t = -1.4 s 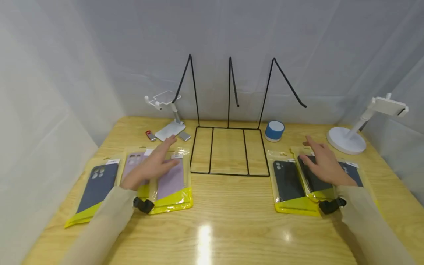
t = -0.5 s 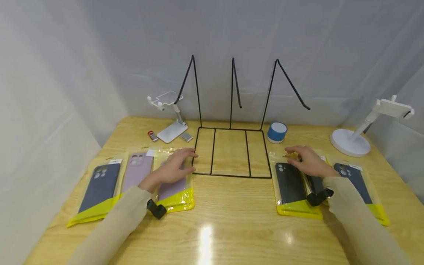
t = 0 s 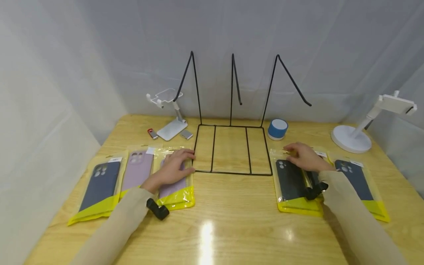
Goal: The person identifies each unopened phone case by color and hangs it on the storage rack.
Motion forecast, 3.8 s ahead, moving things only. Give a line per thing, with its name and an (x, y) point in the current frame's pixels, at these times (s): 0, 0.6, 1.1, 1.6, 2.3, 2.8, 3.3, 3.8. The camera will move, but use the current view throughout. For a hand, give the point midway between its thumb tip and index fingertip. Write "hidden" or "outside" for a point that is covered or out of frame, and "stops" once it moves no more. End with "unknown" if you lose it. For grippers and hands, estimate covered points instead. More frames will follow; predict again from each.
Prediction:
black phone case in yellow pouch: (292, 181) (292, 181) (293, 181) (291, 178) (288, 175) (294, 166) (297, 155) (303, 144)
right hand: (277, 152) (279, 154) (281, 154) (281, 146) (283, 142) (295, 133) (307, 123) (318, 108)

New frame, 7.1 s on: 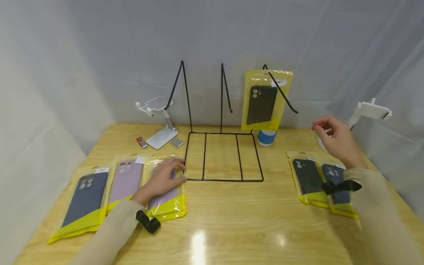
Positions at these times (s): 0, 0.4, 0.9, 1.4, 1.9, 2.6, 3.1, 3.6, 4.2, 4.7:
dark green-black phone case in yellow pouch: (308, 177) (308, 177) (308, 177) (308, 177) (308, 178) (298, 178) (296, 170) (290, 158) (285, 152) (283, 146)
right hand: (304, 125) (302, 138) (302, 147) (300, 152) (301, 152) (292, 144) (296, 135) (299, 129) (302, 117) (300, 109)

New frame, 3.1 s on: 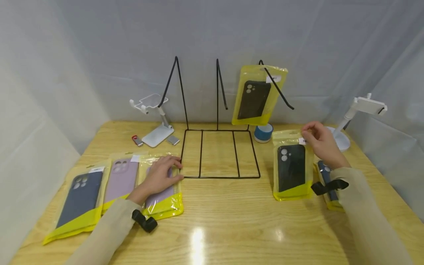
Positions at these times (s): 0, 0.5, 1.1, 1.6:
dark green-black phone case in yellow pouch: (292, 166) (287, 155) (281, 149) (279, 143)
right hand: (293, 132) (295, 126) (299, 114) (296, 105)

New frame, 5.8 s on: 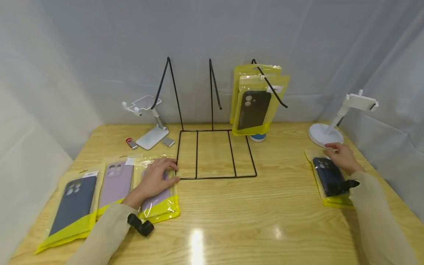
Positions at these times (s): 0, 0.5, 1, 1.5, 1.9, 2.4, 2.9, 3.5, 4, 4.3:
navy phone case in yellow pouch: (331, 178) (331, 179) (325, 184) (315, 188) (296, 187) (282, 186) (260, 182) (238, 158) (225, 145) (224, 141)
right hand: (316, 147) (319, 149) (312, 155) (299, 160) (282, 156) (269, 149) (251, 146) (235, 132) (227, 114) (223, 108)

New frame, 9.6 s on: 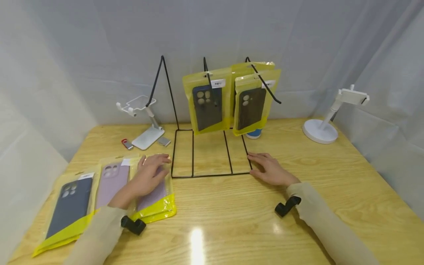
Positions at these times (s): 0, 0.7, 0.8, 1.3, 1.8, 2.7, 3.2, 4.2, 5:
navy phone case in yellow pouch: (70, 208) (70, 208) (70, 208) (70, 209) (66, 214) (74, 221) (96, 219) (166, 183) (210, 148)
left hand: (166, 165) (106, 162) (99, 164) (81, 173) (69, 178) (74, 172) (98, 174) (158, 149) (191, 112)

